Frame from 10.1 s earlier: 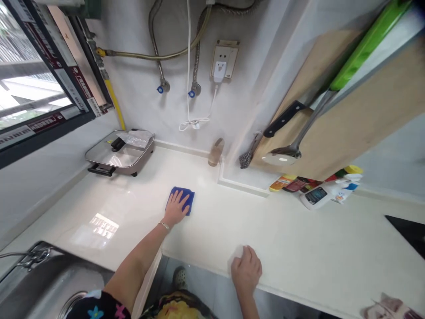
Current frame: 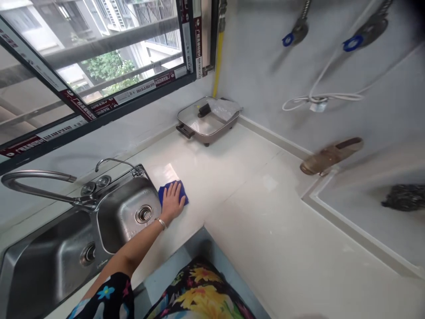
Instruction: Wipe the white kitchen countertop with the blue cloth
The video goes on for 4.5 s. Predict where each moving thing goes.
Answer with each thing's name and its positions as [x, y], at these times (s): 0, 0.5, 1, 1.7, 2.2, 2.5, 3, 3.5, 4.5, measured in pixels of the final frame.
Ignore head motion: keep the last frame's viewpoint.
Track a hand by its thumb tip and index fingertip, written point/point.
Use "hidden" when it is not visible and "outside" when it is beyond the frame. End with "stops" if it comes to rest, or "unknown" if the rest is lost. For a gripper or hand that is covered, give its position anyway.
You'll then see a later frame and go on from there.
blue cloth: [173, 194] [211, 208] [289, 283] outside [223, 224] [239, 237] [303, 239] [362, 252] [314, 261]
left hand: [184, 196]/[180, 184] [221, 216]/[220, 200] outside/[318, 298] outside [224, 240]/[234, 228] [241, 253]/[252, 239] [314, 257]/[322, 241] [382, 279]/[392, 265] [339, 294]/[342, 269]

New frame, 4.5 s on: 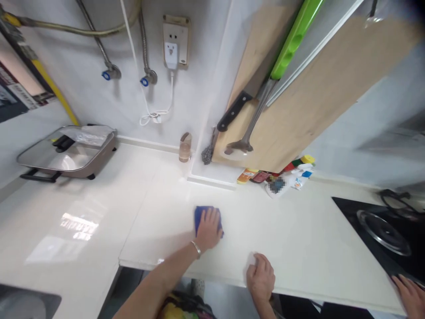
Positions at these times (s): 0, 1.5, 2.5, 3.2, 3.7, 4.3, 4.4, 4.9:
blue cloth: [208, 222] [305, 273] [184, 248] [252, 237] [268, 207] [257, 193] [256, 194] [237, 218]
left hand: [222, 230]/[219, 214] [160, 236]/[154, 221] [160, 237]/[155, 222] [168, 237]/[156, 226] [170, 235]/[157, 224] [166, 235]/[153, 226] stops
right hand: [255, 267]/[255, 256] [297, 272]/[307, 262] [170, 255]/[178, 234] [245, 237]/[247, 224] [262, 204]/[269, 199] [251, 191]/[255, 184] [250, 193]/[252, 185] [229, 222]/[229, 208]

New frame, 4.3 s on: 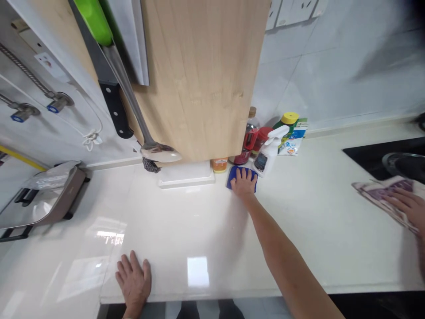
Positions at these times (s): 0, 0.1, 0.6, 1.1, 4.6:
blue cloth: [242, 179] [241, 181] [220, 218] [230, 204] [79, 268]
left hand: [143, 262]/[131, 254] [143, 262]/[131, 254] [143, 264]/[131, 255] [143, 265]/[131, 255] outside
right hand: [234, 179]/[238, 169] [233, 182]/[235, 172] [212, 225]/[211, 208] [225, 208]/[222, 195] [73, 279]/[74, 261]

